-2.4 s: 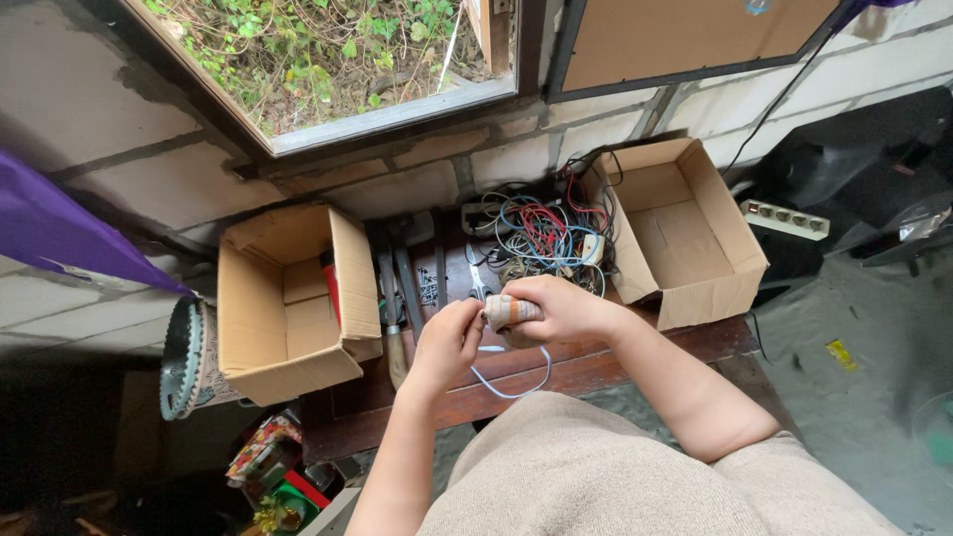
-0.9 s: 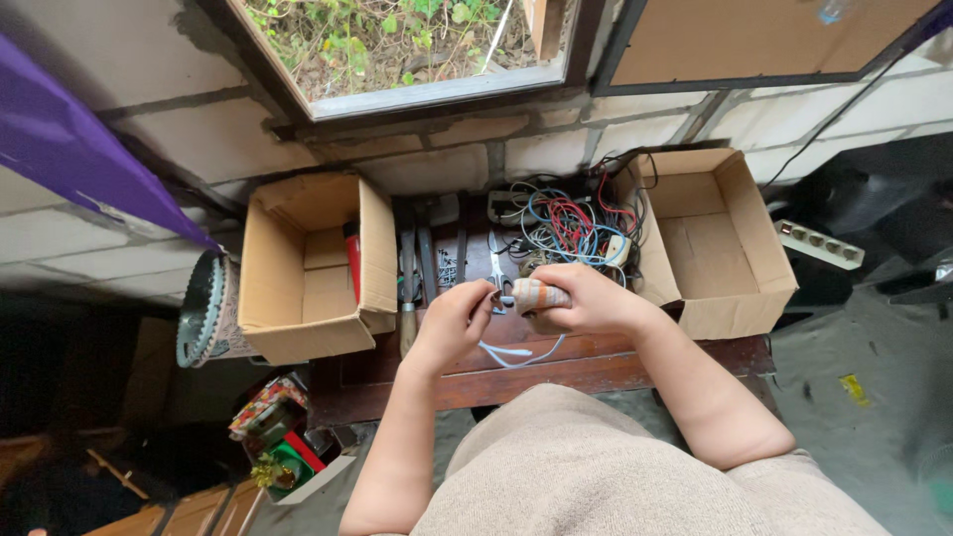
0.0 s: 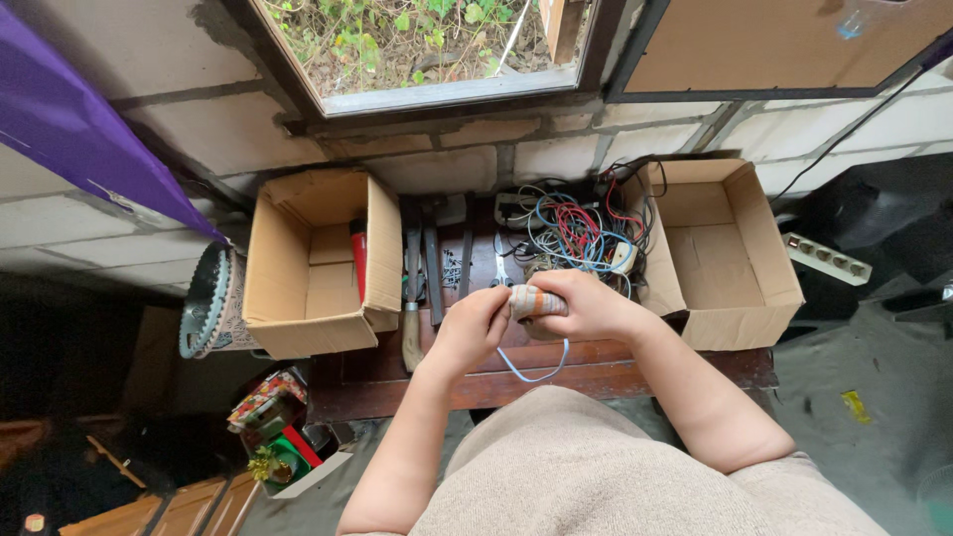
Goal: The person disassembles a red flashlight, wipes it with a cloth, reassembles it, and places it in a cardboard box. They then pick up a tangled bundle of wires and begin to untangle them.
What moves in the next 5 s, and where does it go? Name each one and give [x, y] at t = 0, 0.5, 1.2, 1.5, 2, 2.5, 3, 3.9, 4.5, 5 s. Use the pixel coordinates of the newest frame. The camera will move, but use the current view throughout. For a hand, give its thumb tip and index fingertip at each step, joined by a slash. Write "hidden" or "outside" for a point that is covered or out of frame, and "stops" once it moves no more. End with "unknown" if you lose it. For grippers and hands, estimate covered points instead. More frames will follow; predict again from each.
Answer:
light blue cable with thin wires: [524, 378] [497, 321] [505, 318] [510, 313] [503, 319] [492, 317] [510, 312] [498, 316] [499, 318] [502, 329]
left hand: [510, 307]/[508, 302] [472, 302]/[472, 306] [490, 304]/[491, 300] [507, 312]/[509, 304] [499, 309]/[500, 304] [478, 310]/[478, 311] [511, 315]/[508, 309] [485, 315]/[487, 313] [488, 318]/[491, 316] [499, 319]/[503, 315]

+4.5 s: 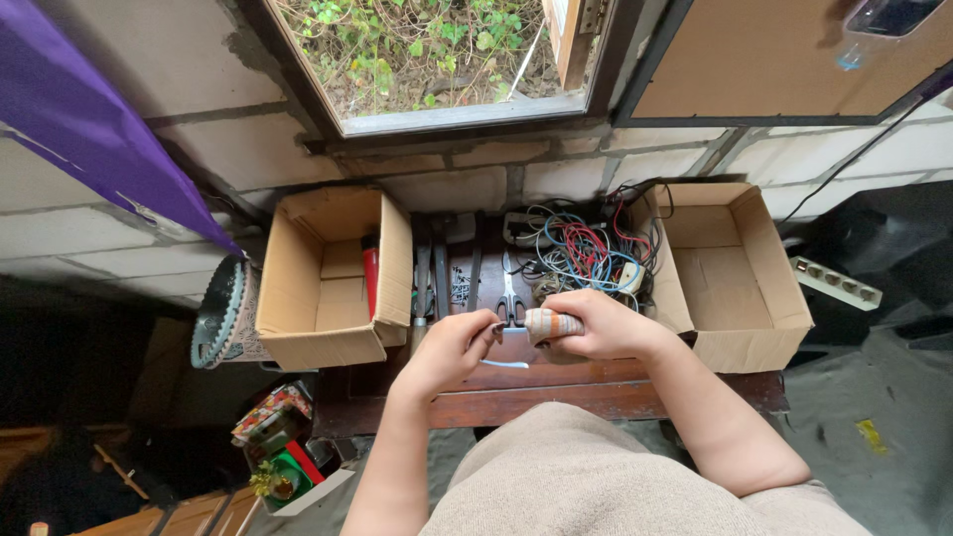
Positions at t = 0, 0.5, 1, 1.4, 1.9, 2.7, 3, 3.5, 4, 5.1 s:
light blue cable with thin wires: [505, 333] [508, 345] [496, 329] [501, 330] [510, 334] [505, 329] [500, 328] [513, 334] [500, 327] [484, 321]
left hand: [494, 333]/[497, 331] [505, 335]/[508, 331] [477, 332]/[479, 334] [494, 331]/[498, 326] [504, 333]/[505, 326] [496, 335]/[495, 328] [493, 331]/[493, 332] [511, 333]/[520, 323] [498, 333]/[502, 322] [475, 324]/[478, 316]

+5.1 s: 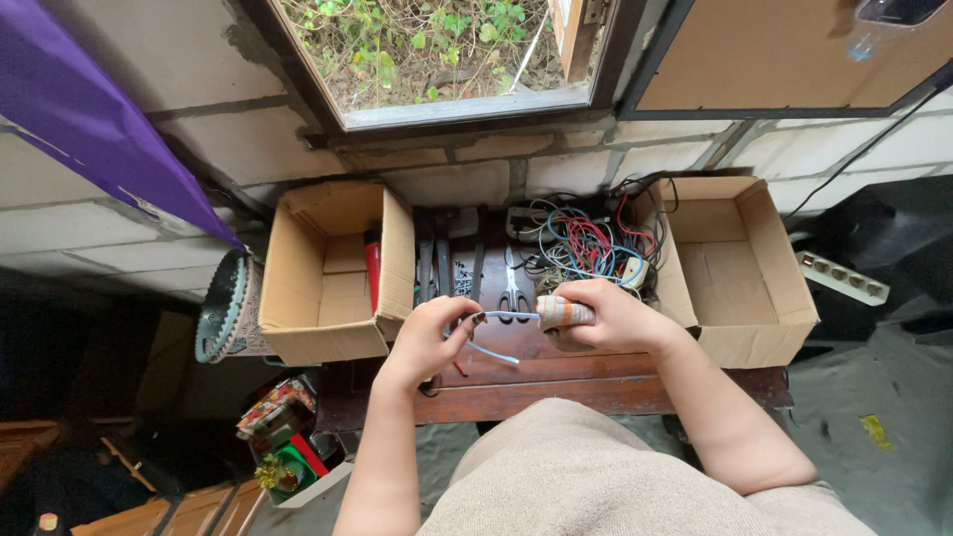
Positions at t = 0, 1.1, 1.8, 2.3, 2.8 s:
light blue cable with thin wires: [484, 319] [507, 319] [514, 323] [489, 322] [520, 311]
left hand: [475, 322]/[478, 313] [491, 315]/[499, 311] [514, 324]/[518, 318] [471, 318]/[477, 311] [510, 313]/[513, 308]

